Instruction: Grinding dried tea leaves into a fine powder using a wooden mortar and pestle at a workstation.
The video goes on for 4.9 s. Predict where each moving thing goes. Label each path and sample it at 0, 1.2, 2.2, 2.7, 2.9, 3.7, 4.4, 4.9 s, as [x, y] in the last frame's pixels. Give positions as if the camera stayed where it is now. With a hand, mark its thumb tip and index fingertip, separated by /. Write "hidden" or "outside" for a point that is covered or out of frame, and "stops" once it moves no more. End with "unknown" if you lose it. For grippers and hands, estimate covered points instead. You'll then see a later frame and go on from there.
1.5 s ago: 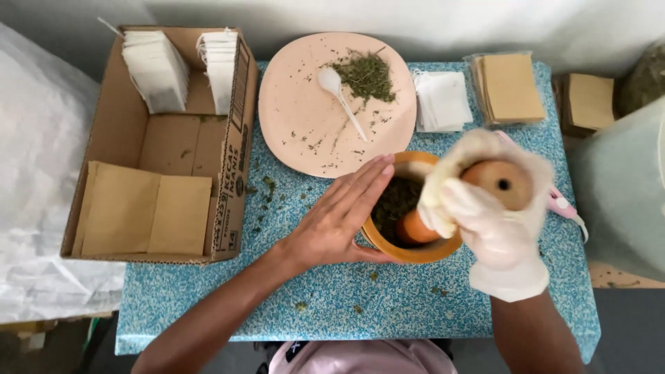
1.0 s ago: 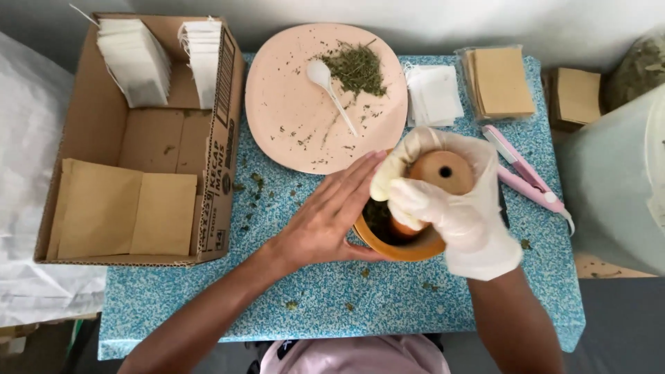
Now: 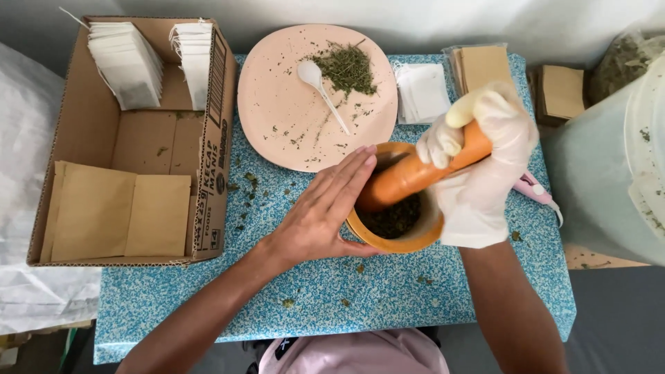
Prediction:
orange wooden pestle: [431, 164] [418, 176] [424, 178] [440, 197] [433, 179] [434, 190] [424, 162] [464, 181]
right hand: [474, 106]/[457, 129] [422, 144]/[416, 160] [428, 146]/[436, 153] [418, 178]/[422, 187] [440, 153]/[447, 157] [461, 145]/[448, 163] [474, 90]/[451, 115] [466, 153]/[461, 170]

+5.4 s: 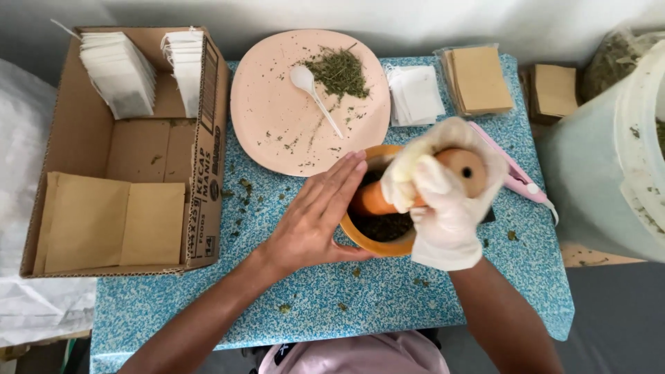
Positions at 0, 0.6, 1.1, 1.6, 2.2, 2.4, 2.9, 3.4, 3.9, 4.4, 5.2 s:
orange wooden pestle: [414, 188] [432, 181] [408, 191] [398, 198] [402, 168] [384, 160] [391, 185] [378, 175] [391, 183] [391, 168] [385, 178]
orange wooden mortar: [390, 202] [388, 199] [373, 200] [364, 202] [355, 200] stops
left hand: [381, 258]/[359, 168] [370, 268]/[389, 151] [379, 275]/[356, 153] [381, 265]/[358, 158] [369, 267]/[364, 142] [369, 264]/[356, 137] stops
right hand: [416, 158]/[412, 165] [443, 127]/[440, 134] [404, 146]/[409, 155] [393, 165]/[397, 174] [430, 124]/[424, 136] [416, 98]/[408, 122] [368, 165]/[366, 176] [401, 116]/[395, 142] [370, 153]/[378, 175] [397, 127]/[399, 130] [390, 145]/[387, 160]

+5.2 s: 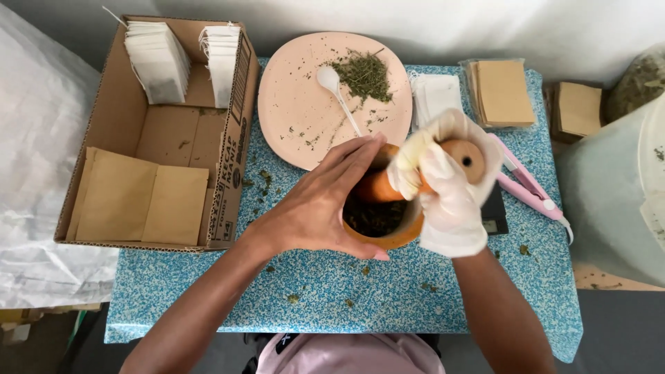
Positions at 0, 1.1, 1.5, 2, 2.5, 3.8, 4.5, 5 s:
orange wooden pestle: [414, 177] [435, 182] [427, 183] [427, 187] [429, 196] [415, 191] [408, 191] [433, 178]
right hand: [422, 146]/[416, 161] [425, 156]/[418, 166] [457, 137]/[436, 155] [431, 163]/[430, 173] [451, 162]/[444, 170] [443, 149]/[435, 168] [402, 154]/[402, 161] [431, 129]/[430, 151]

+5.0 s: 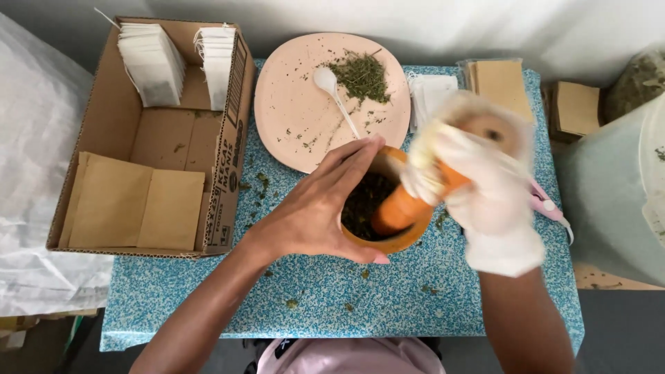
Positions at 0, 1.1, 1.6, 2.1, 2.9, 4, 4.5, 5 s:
orange wooden pestle: [433, 182] [416, 187] [439, 199] [436, 174] [424, 174] [436, 183] [422, 204] [427, 170]
right hand: [430, 131]/[429, 154] [442, 154]/[423, 168] [437, 169]/[429, 178] [483, 127]/[456, 151] [440, 142]/[441, 144] [463, 156]/[444, 164] [435, 183]/[427, 199] [454, 133]/[438, 146]

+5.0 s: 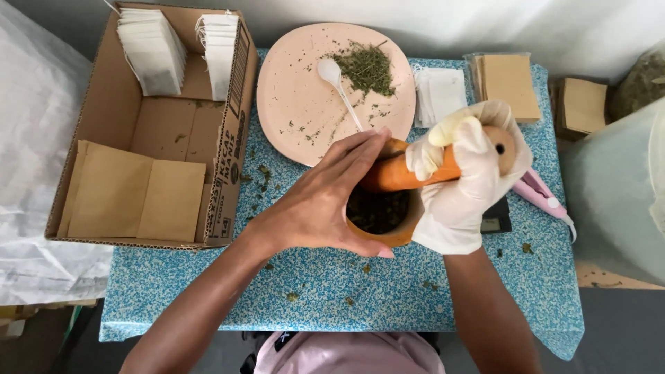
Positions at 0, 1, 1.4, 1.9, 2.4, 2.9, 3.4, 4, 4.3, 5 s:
orange wooden pestle: [433, 164] [438, 171] [472, 195] [428, 185] [418, 184] [423, 179] [417, 148] [466, 193] [422, 179] [442, 207]
right hand: [462, 126]/[445, 140] [477, 133]/[459, 150] [492, 161]/[470, 163] [458, 150]/[442, 158] [430, 136]/[427, 153] [449, 145]/[443, 149] [451, 87]/[445, 106] [475, 177]/[465, 172] [429, 131]/[432, 149] [455, 181]/[452, 189]

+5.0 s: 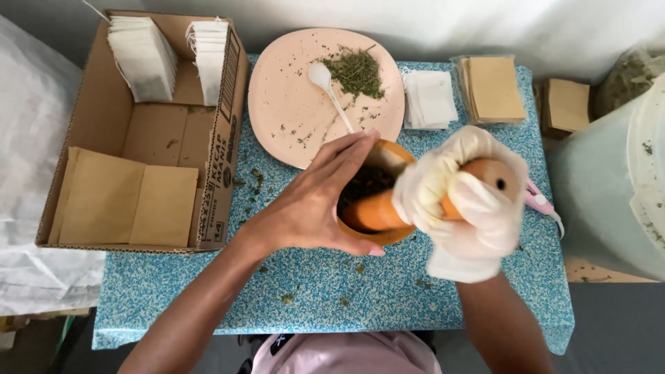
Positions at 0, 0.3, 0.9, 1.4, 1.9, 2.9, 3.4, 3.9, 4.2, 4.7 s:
orange wooden pestle: [426, 201] [399, 173] [412, 163] [439, 198] [423, 173] [438, 174] [410, 181] [419, 179] [405, 169] [411, 184]
right hand: [438, 175]/[435, 183] [400, 144]/[399, 145] [436, 123]/[427, 138] [462, 176]/[442, 180] [451, 135]/[437, 147] [428, 130]/[423, 144] [443, 146]/[425, 156] [432, 138]/[426, 161] [423, 121]/[419, 131] [438, 150]/[427, 160]

